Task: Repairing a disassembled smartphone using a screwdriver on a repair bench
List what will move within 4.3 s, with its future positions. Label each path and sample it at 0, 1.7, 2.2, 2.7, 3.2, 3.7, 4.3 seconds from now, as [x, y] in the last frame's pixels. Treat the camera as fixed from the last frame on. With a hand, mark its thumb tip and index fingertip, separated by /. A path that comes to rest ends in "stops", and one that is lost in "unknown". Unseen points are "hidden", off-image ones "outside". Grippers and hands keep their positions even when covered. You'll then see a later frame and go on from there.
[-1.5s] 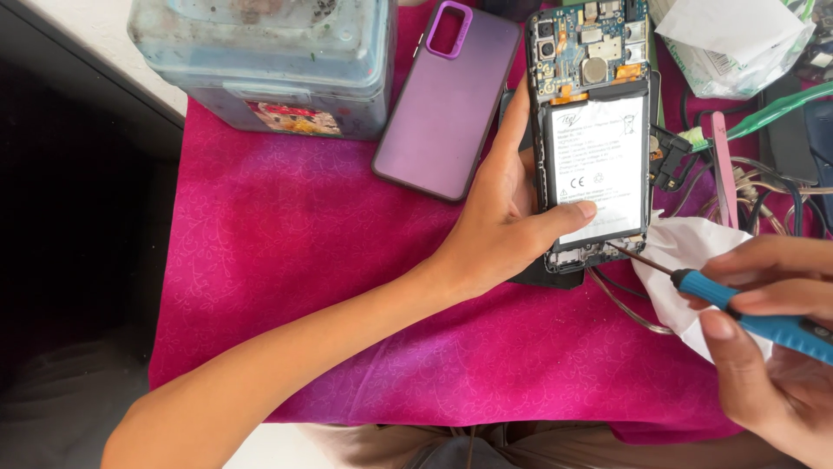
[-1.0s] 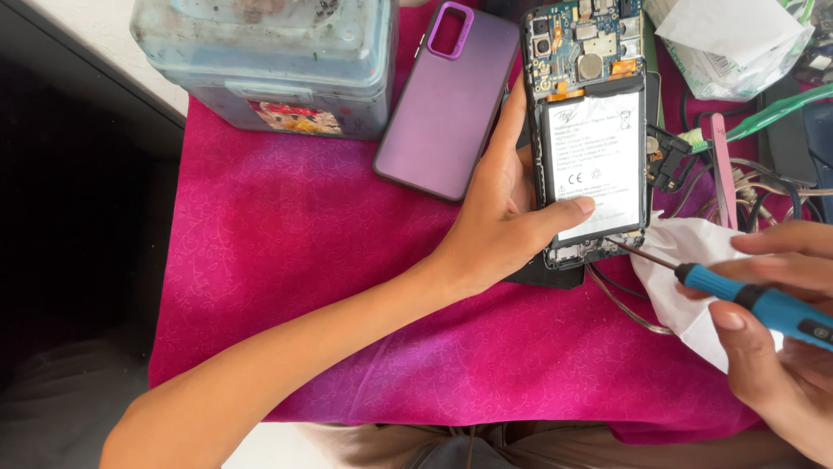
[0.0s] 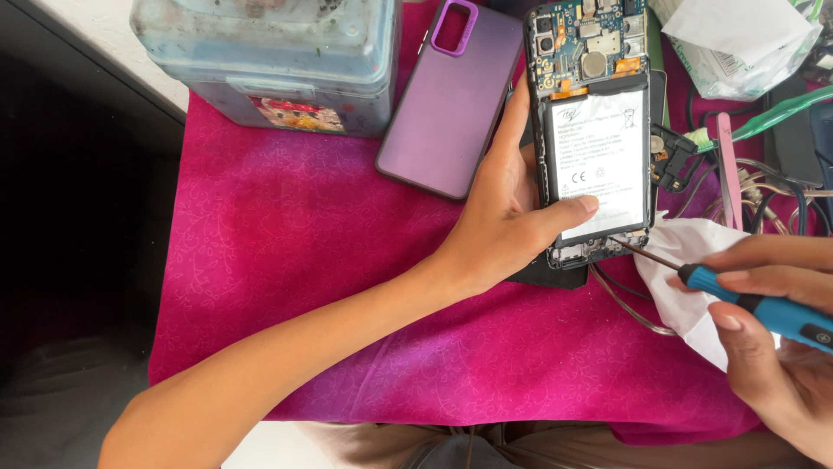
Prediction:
opened smartphone with exposed white battery: [592, 130] [595, 133] [604, 139] [616, 142] [641, 175] [616, 132] [623, 153]
blue precision screwdriver: [747, 301] [793, 314] [697, 276] [655, 279] [629, 322] [688, 295] [648, 307]
left hand: [599, 200]/[538, 58] [605, 204]/[544, 61] [609, 213]/[550, 68] [607, 219]/[545, 51] [589, 255]/[593, 72] [615, 212]/[556, 68] [592, 225]/[565, 55]
right hand: [722, 309]/[713, 271] [740, 314]/[756, 273] [638, 256]/[644, 243] [663, 272]/[647, 245] [639, 299]/[612, 279] [643, 263]/[647, 239] [641, 276]/[629, 257]

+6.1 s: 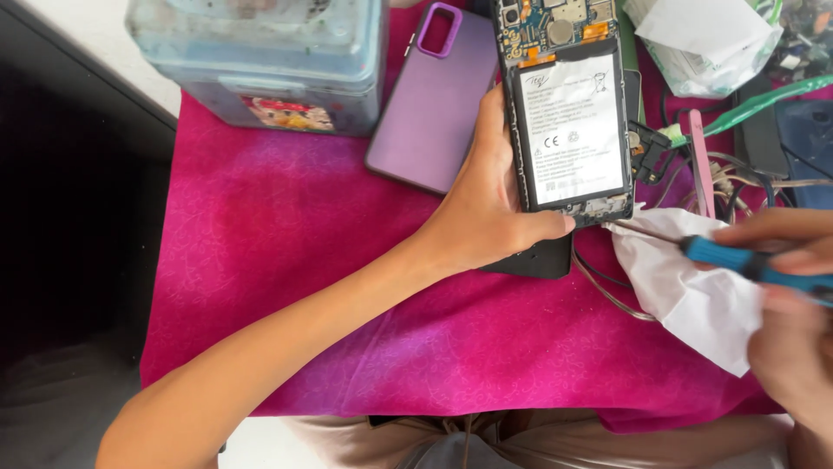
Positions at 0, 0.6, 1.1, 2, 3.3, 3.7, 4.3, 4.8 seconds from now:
opened smartphone with exposed white battery: [568, 99] [578, 111] [577, 111] [582, 108] [591, 115] stops
blue precision screwdriver: [752, 264] [721, 291] [715, 291] [713, 309] [715, 320] [716, 300] [726, 309] [722, 320]
left hand: [571, 217]/[539, 82] [573, 225]/[549, 94] [576, 223]/[545, 92] [577, 230]/[553, 90] [590, 229]/[556, 92] [588, 227]/[549, 88] [592, 226]/[551, 87] [594, 230]/[554, 90]
right hand: [780, 287]/[784, 264] [675, 299]/[736, 280] [670, 300]/[731, 278] [660, 306]/[701, 302] [657, 343]/[680, 312] [704, 329]/[759, 263] [767, 353]/[757, 308] [739, 375]/[756, 366]

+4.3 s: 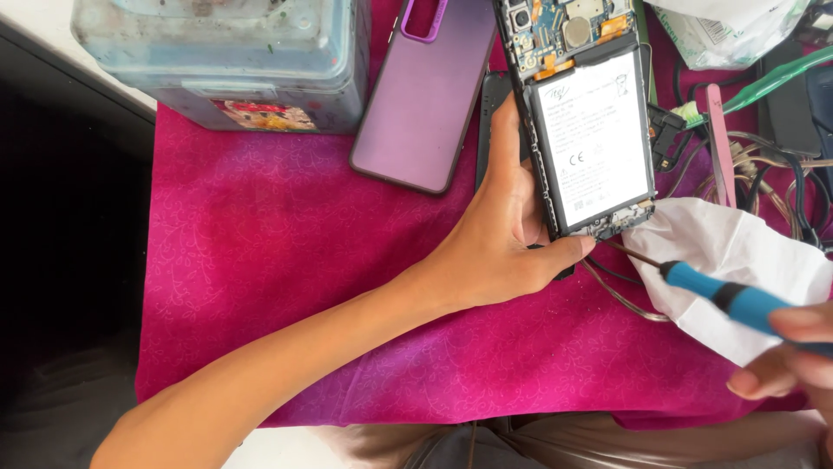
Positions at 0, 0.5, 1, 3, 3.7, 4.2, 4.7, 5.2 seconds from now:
opened smartphone with exposed white battery: [584, 108] [590, 107] [586, 100] [529, 126] [523, 140] [519, 138] [516, 139] [510, 135]
blue precision screwdriver: [745, 304] [741, 312] hidden [697, 315] [693, 330] [689, 336] [688, 338] [696, 306]
left hand: [592, 232]/[542, 78] [594, 236]/[546, 81] [584, 224]/[542, 72] [529, 252]/[490, 96] [528, 256]/[488, 121] [525, 257]/[490, 124] [519, 256]/[487, 120] [518, 251]/[484, 120]
right hand: [790, 351]/[780, 302] [759, 369]/[777, 361] unknown

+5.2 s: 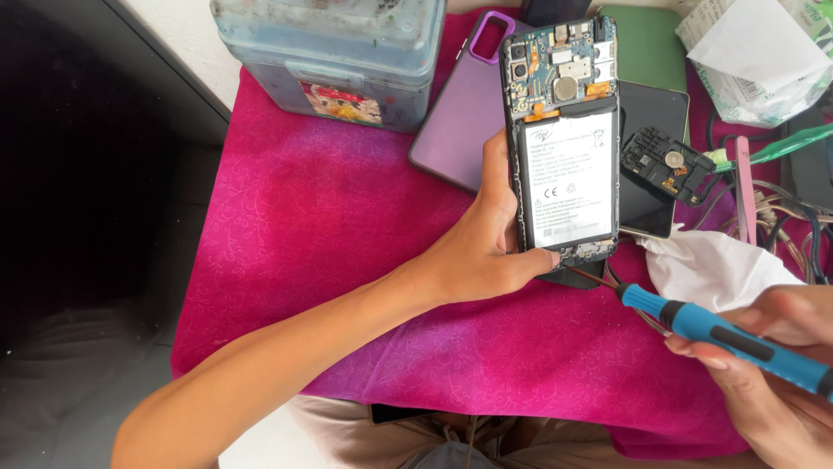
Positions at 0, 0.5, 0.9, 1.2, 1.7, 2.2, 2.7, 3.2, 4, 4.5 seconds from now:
opened smartphone with exposed white battery: [564, 146] [558, 142] [557, 141] [554, 140] [539, 121] [513, 102] [520, 114] [524, 121] [553, 137] [551, 135]
blue precision screwdriver: [708, 328] [709, 314] [714, 313] [713, 322] [742, 295] [706, 237] [707, 239] [710, 239] [760, 282] [678, 303]
left hand: [556, 250]/[542, 130] [552, 247]/[539, 130] [551, 248]/[537, 128] [551, 246]/[533, 125] [551, 228]/[513, 112] [542, 202]/[493, 106] [542, 212]/[505, 118] [543, 219]/[508, 127] [541, 198]/[527, 124] [509, 169]/[543, 139]
right hand: [728, 327]/[711, 314] [714, 325]/[735, 291] [675, 326]/[711, 271] [672, 330]/[693, 289] [717, 304]/[724, 278] [629, 258]/[670, 223] [610, 248]/[633, 252] [597, 251]/[637, 254] [799, 282]/[774, 259] [659, 312]/[674, 287]

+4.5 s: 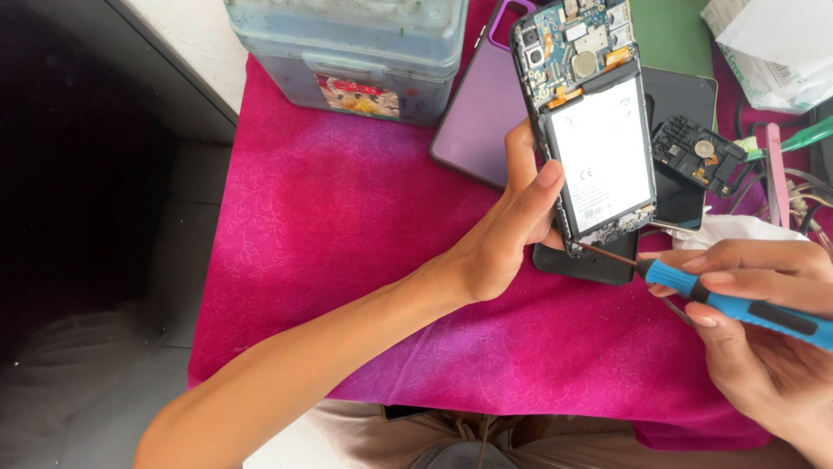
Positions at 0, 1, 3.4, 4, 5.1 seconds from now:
opened smartphone with exposed white battery: [591, 126] [585, 126] [585, 125] [575, 124] [574, 123]
blue precision screwdriver: [724, 300] [695, 328] [718, 324] [712, 301] [716, 309]
left hand: [551, 164]/[576, 131] [545, 190]/[565, 113] [574, 195]/[560, 120] [565, 185]/[548, 116] [568, 185]/[549, 117]
right hand: [703, 309]/[718, 283] [657, 322]/[672, 294] [790, 350]/[732, 362] [764, 336]/[771, 339] [782, 358]/[756, 325]

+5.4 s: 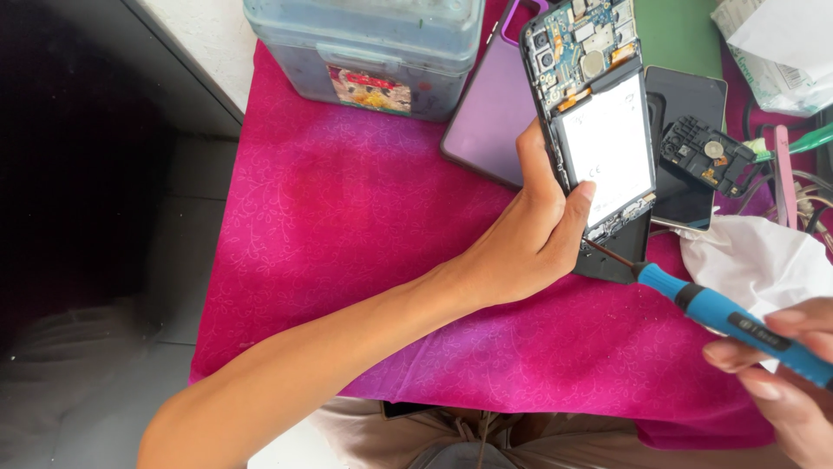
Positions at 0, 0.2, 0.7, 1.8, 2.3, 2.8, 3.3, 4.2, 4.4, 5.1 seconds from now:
blue precision screwdriver: [717, 311] [713, 334] [710, 350] [726, 321] [717, 331] [725, 318] [735, 329] [729, 314] [729, 315] [738, 321]
right hand: [815, 346]/[788, 321] [754, 384]/[750, 351] [759, 383]/[762, 382] [750, 346]/[739, 324] [745, 360]/[738, 335] [747, 348]/[746, 313] [700, 332]/[703, 288] [687, 314]/[687, 286] [687, 315]/[687, 287] [690, 316]/[701, 282]

